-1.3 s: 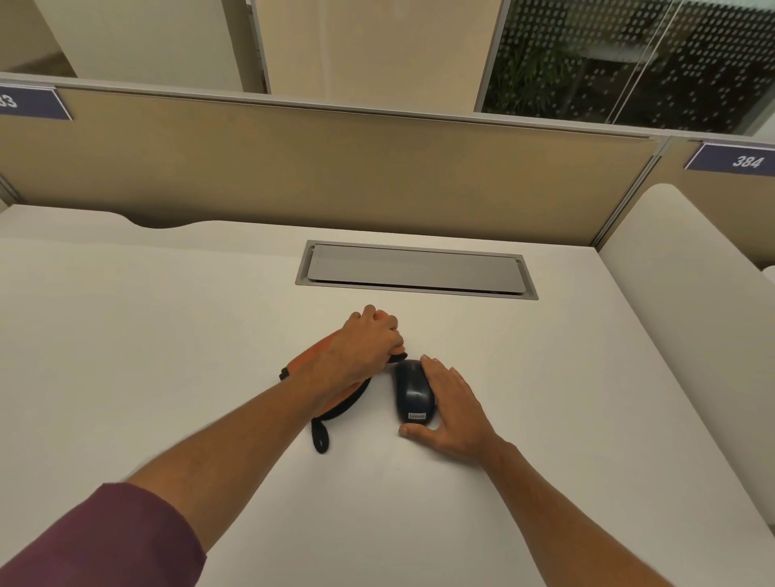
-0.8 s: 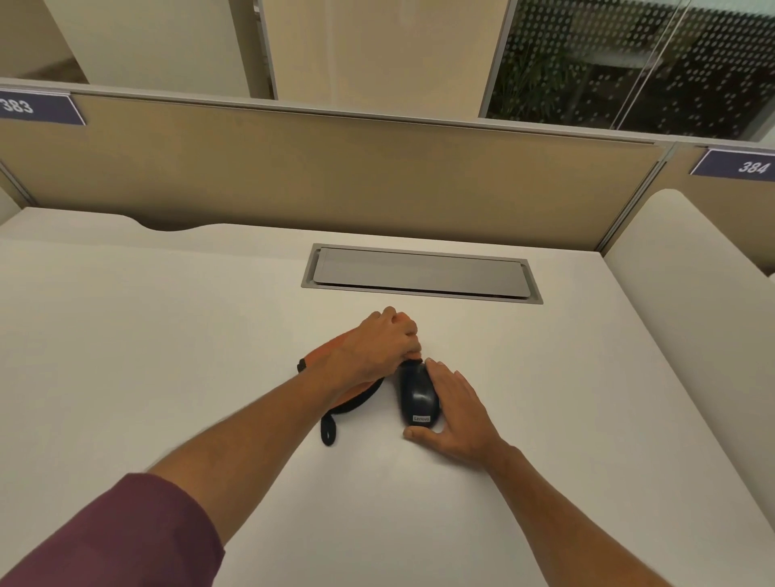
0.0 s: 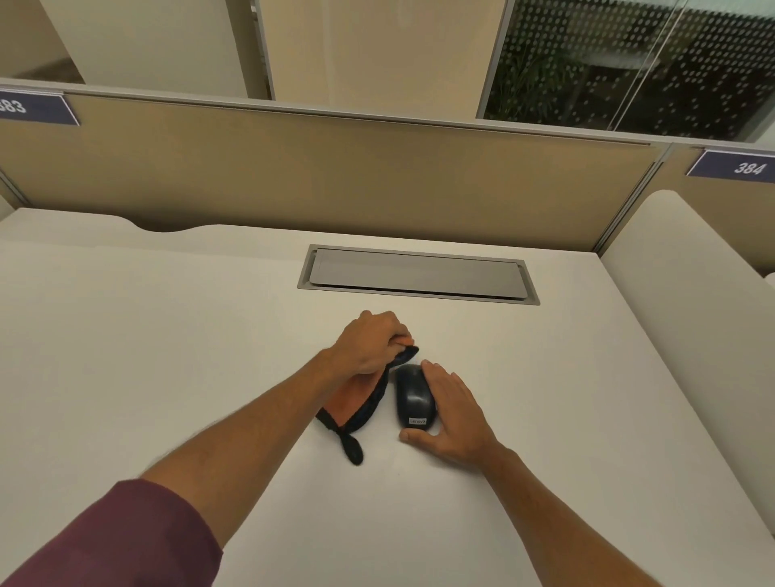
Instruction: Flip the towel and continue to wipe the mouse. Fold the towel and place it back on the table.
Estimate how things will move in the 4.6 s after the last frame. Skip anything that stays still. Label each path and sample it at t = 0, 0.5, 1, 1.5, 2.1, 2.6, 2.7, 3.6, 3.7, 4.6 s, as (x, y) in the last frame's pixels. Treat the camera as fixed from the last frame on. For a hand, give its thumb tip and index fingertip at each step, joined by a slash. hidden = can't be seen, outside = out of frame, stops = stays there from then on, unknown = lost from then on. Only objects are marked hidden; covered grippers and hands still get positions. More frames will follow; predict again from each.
orange towel with black trim: (360, 393) (354, 392) (347, 453) (352, 464) (322, 447) (283, 400) (276, 380) (141, 281) (141, 260) (156, 237)
left hand: (407, 343)/(408, 339) (400, 357)/(400, 348) (389, 378)/(387, 381) (397, 397)/(404, 388) (343, 378)/(352, 356) (270, 323)/(276, 305) (255, 305)/(261, 288) (51, 208)/(68, 201) (55, 210)/(61, 199) (104, 212)/(84, 194)
right hand: (398, 431)/(422, 362) (398, 432)/(421, 364) (398, 431)/(420, 364) (397, 432)/(419, 365) (396, 435)/(417, 362) (388, 330)/(394, 326) (340, 304)/(339, 315) (208, 247)/(209, 247) (217, 245)/(205, 230) (236, 213)/(223, 203)

